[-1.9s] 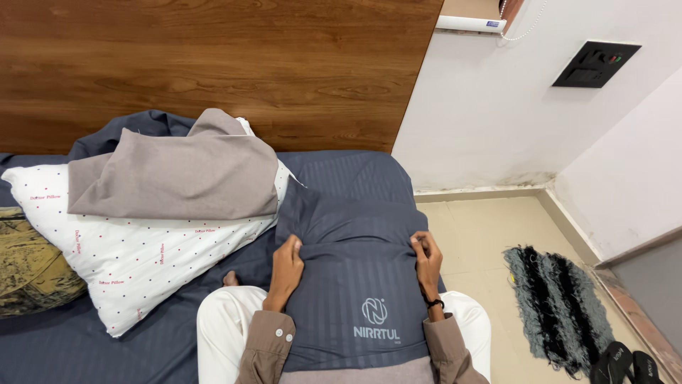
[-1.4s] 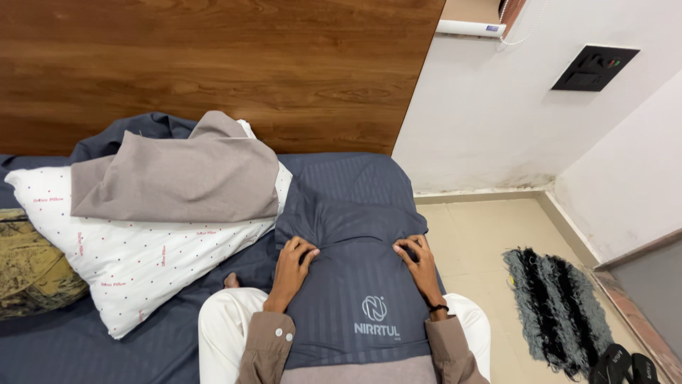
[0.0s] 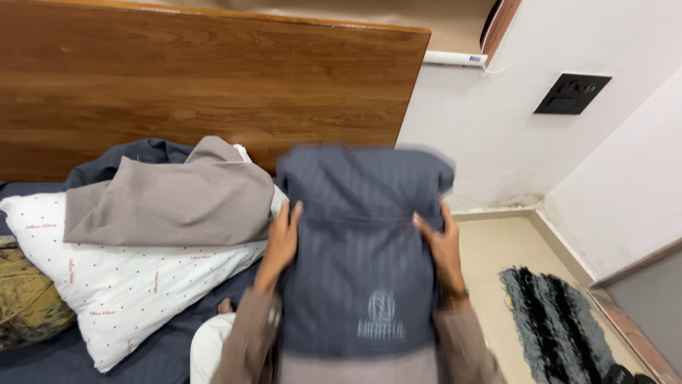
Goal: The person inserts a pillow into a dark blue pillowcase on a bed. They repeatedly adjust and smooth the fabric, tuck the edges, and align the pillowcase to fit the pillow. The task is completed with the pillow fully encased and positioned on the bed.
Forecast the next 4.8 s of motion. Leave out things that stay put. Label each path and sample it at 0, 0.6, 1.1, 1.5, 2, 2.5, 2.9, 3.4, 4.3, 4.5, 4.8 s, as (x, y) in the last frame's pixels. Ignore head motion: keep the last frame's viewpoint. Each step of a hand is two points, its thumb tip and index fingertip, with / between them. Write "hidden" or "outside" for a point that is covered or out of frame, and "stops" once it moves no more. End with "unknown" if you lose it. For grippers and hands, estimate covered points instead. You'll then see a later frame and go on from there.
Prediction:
dark blue pillowcase with logo: (362, 251) (348, 219) (349, 219) (346, 224) (354, 220) stops
grey-brown pillow: (358, 369) (351, 306) (364, 304) (371, 307) (378, 302) (378, 307) (367, 309) (353, 310) (344, 305) (346, 301) (356, 309)
left hand: (299, 208)/(289, 197) (287, 288)/(276, 267) (282, 289)/(285, 258) (281, 309)/(287, 285) (343, 278)/(347, 268) (340, 290)/(343, 282) (381, 274)/(382, 265) (405, 271)/(413, 264) (400, 292)/(402, 274) (396, 284)/(399, 266) (412, 328)/(412, 291)
right hand: (417, 222)/(432, 202) (352, 298)/(358, 270) (301, 339)/(309, 296) (305, 339)/(311, 296) (329, 326)/(341, 290) (331, 330)/(342, 291) (419, 289)/(422, 272) (421, 279)/(425, 276) (423, 275)/(419, 264) (415, 278)/(414, 266) (412, 277)/(413, 265)

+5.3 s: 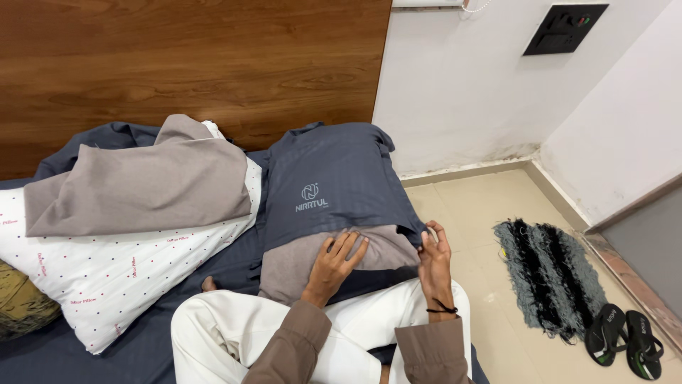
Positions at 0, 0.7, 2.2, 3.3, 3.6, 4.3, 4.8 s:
dark blue pillowcase with logo: (330, 183) (334, 185) (318, 189) (327, 199) (321, 198) (324, 191) (328, 270)
grey-brown pillow: (325, 259) (341, 265) (347, 270) (342, 285) (343, 284) (339, 277) (346, 366)
left hand: (351, 255)/(366, 240) (266, 271)/(257, 252) (297, 253)/(306, 236) (293, 260)/(306, 242) (286, 278)/(295, 270) (246, 252)/(253, 234) (236, 362)/(250, 348)
right hand: (423, 235)/(425, 224) (321, 288)/(306, 269) (307, 306)/(300, 263) (393, 268)/(390, 260) (389, 248)/(388, 242) (417, 241)/(413, 231) (432, 359)/(427, 340)

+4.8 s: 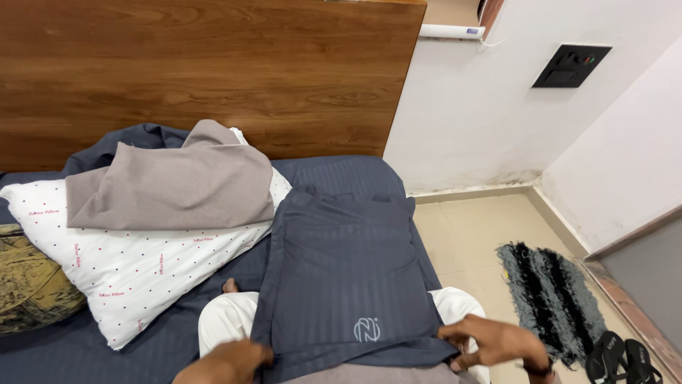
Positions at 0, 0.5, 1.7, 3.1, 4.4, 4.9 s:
left hand: (256, 368)/(269, 355) (334, 236)/(326, 227) (307, 253)/(303, 243) (286, 238)/(287, 232) (311, 252)/(309, 253) (322, 253)/(318, 240)
right hand: (454, 369)/(448, 352) (385, 224)/(381, 213) (396, 248)/(392, 241) (419, 247)/(416, 243) (403, 242)/(400, 244) (382, 251)/(379, 241)

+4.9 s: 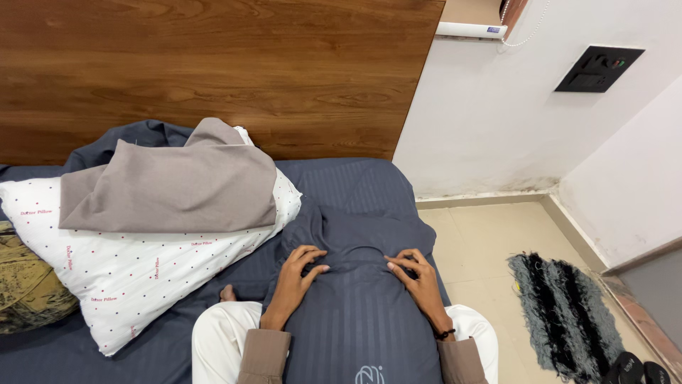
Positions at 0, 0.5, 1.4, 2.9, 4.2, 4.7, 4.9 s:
left hand: (327, 269)/(324, 254) (326, 262)/(326, 268) (285, 270)/(291, 260) (290, 262)/(284, 258) (289, 274)/(286, 268) (279, 277)/(279, 280) (282, 284)/(278, 289)
right hand: (390, 268)/(387, 258) (392, 265)/(393, 267) (425, 262)/(421, 259) (425, 274)/(417, 258) (424, 273)/(415, 263) (412, 272)/(411, 269) (415, 269)/(414, 271)

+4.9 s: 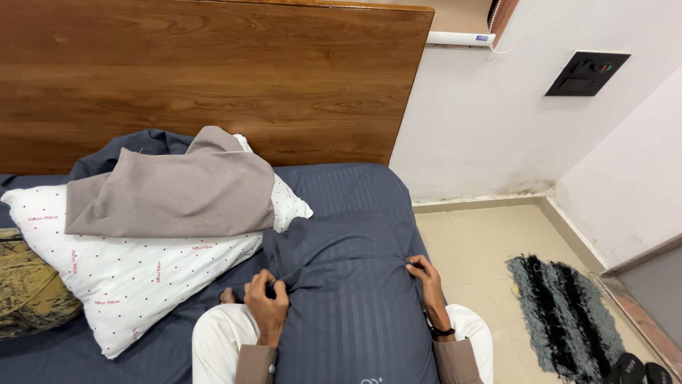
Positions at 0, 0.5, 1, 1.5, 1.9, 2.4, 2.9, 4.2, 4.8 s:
dark blue pillowcase with logo: (350, 299) (355, 299) (354, 186) (342, 207) (345, 202) (349, 203) (346, 207) (341, 200) (353, 207)
grey-brown pillow: hidden hidden (351, 323) (352, 290) (358, 284) (368, 284) (373, 289) (348, 262) (344, 272)
left hand: (276, 281)/(273, 286) (304, 283)/(280, 278) (304, 183)/(279, 161) (284, 276)/(268, 253) (280, 284)/(275, 252) (283, 287)/(279, 256) (326, 286)/(337, 271) (386, 255)/(398, 239) (374, 258)/(391, 241)
right hand: (408, 265)/(407, 267) (406, 274)/(410, 269) (403, 192)/(434, 163) (346, 313)/(341, 280) (336, 316)/(310, 292) (335, 312)/(312, 287) (338, 321)/(331, 285) (410, 259)/(407, 254) (436, 266)/(433, 250)

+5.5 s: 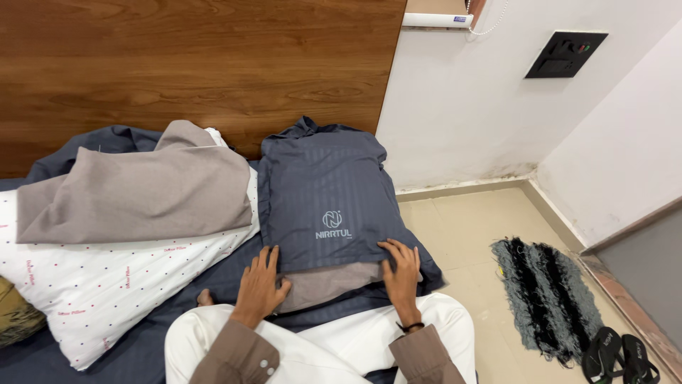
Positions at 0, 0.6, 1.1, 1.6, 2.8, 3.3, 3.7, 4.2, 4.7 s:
dark blue pillowcase with logo: (330, 201) (329, 201) (328, 200) (327, 209) (321, 203) (330, 245) (325, 286) (328, 268) (325, 251)
grey-brown pillow: (330, 285) (337, 282) (344, 281) (349, 288) (335, 295) (350, 339) hidden hidden hidden
left hand: (286, 278)/(276, 246) (272, 281)/(263, 280) (265, 291)/(268, 278) (245, 318)/(249, 305) (283, 287)/(272, 261) (243, 330)/(255, 306) outside/(247, 362) (277, 199)/(261, 188) (263, 185)/(259, 184)
right hand: (384, 259)/(383, 244) (318, 305)/(304, 292) (308, 303)/(282, 280) (303, 309)/(286, 289) (386, 276)/(388, 251) (463, 309)/(448, 295) (443, 374)/(421, 352) (397, 210)/(397, 218) (392, 191)/(392, 189)

